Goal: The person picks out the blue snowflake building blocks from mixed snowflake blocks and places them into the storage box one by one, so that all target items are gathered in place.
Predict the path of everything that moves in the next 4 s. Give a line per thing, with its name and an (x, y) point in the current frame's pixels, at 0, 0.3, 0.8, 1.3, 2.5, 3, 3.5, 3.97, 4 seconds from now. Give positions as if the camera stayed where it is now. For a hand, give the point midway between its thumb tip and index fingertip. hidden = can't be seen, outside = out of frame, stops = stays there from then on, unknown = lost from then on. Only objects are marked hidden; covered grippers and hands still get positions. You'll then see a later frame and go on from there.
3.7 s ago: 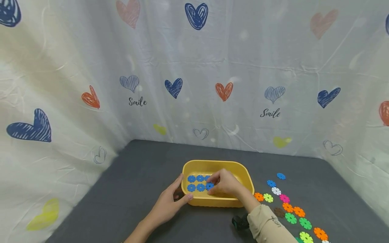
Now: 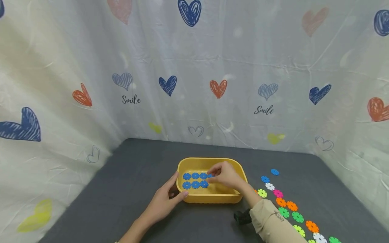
right hand: (206, 179) (215, 175) (238, 167) (260, 172) (263, 179) (261, 179) stops

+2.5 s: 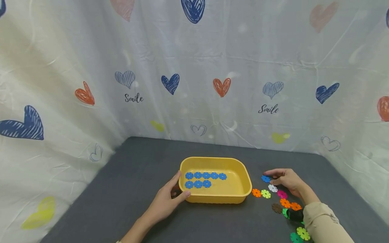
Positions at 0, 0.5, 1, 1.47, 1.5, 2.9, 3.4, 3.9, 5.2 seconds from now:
blue snowflake block: (266, 178) (265, 179) (265, 179) (266, 180) (266, 180) (265, 177) (266, 176) (267, 175) (276, 173)

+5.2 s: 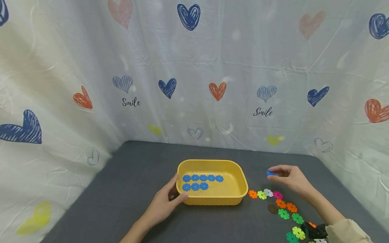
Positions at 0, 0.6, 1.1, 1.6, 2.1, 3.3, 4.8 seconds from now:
blue snowflake block: (270, 173) (263, 172) (255, 174) (245, 176) (236, 180) (222, 183) (213, 183)
right hand: (267, 175) (259, 174) (251, 176) (241, 178) (232, 181) (218, 185) (211, 186)

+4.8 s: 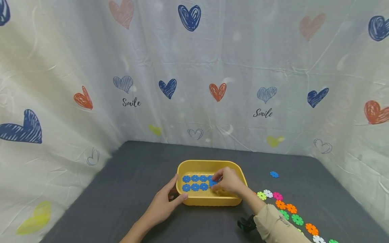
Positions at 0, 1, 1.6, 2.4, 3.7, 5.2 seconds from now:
right hand: (211, 186) (209, 187) (210, 188) (210, 188) (209, 188) (218, 182)

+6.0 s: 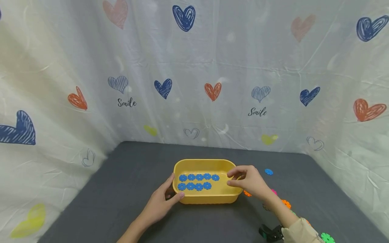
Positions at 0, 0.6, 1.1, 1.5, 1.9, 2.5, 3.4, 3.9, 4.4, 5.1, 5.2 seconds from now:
right hand: (226, 181) (239, 181) (253, 180) (262, 173) (270, 170) (271, 171) (268, 174) stops

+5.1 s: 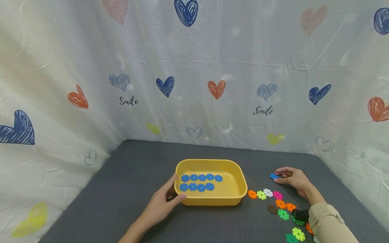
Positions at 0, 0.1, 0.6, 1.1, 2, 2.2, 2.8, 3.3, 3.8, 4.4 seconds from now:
blue snowflake block: (274, 176) (274, 176) (275, 177) (277, 178) (274, 178) (274, 178) (259, 180) (245, 180) (224, 179) (217, 182)
right hand: (274, 177) (273, 177) (275, 177) (277, 177) (274, 179) (273, 180) (258, 182) (242, 181) (222, 180) (215, 181)

